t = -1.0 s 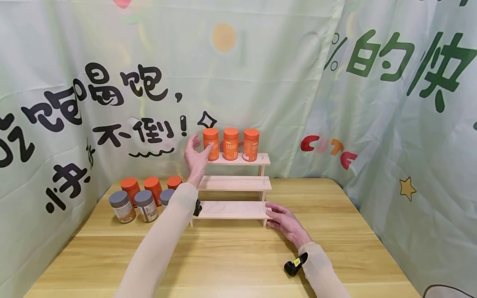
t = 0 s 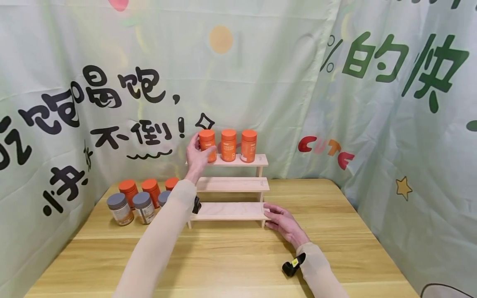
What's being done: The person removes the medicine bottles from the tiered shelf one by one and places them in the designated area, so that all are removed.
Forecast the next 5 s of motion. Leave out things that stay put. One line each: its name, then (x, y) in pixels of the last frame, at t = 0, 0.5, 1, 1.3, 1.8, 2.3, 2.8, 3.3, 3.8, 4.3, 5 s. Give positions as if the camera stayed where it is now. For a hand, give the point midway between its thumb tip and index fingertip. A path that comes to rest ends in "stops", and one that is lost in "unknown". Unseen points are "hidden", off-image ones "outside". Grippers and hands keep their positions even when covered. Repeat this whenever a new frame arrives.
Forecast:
orange medicine bottle: (208, 146) (205, 150) (201, 159) (192, 167) (173, 179) (163, 192) (161, 212) (161, 221) stops
left hand: (211, 138) (208, 142) (203, 152) (195, 161) (174, 172) (164, 186) (163, 210) (165, 219) (164, 219) (164, 220) (162, 205)

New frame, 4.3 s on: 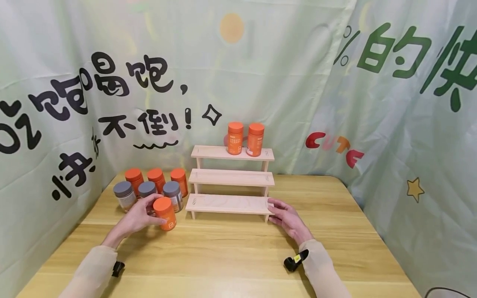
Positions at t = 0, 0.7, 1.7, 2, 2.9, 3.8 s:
left hand: (169, 211) (167, 196) (188, 163) (198, 159) (219, 147) (235, 134)

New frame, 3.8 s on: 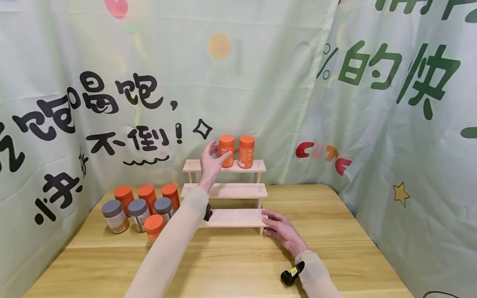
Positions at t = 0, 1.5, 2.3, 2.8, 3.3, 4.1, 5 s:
orange medicine bottle: (227, 151) (206, 160) (158, 187) (133, 211) (127, 220) (124, 224) (129, 232)
left hand: (226, 146) (210, 157) (161, 183) (136, 208) (130, 216) (127, 221) (134, 229)

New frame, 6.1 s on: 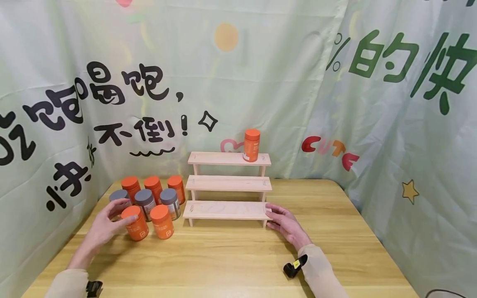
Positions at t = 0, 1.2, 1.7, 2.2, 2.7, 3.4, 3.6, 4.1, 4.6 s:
left hand: (133, 208) (172, 178) (203, 172) (224, 166) (238, 154) (250, 143) (254, 140) (256, 139) (248, 138)

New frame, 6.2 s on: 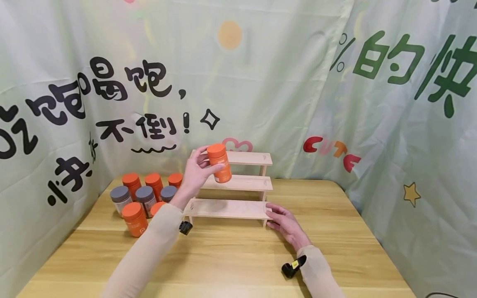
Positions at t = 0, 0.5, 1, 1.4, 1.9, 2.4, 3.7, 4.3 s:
orange medicine bottle: (219, 163) (199, 167) (184, 172) (163, 180) (140, 184) (121, 185) (106, 217) (107, 219)
left hand: (221, 156) (201, 158) (184, 163) (164, 173) (138, 178) (117, 180) (106, 213) (106, 216)

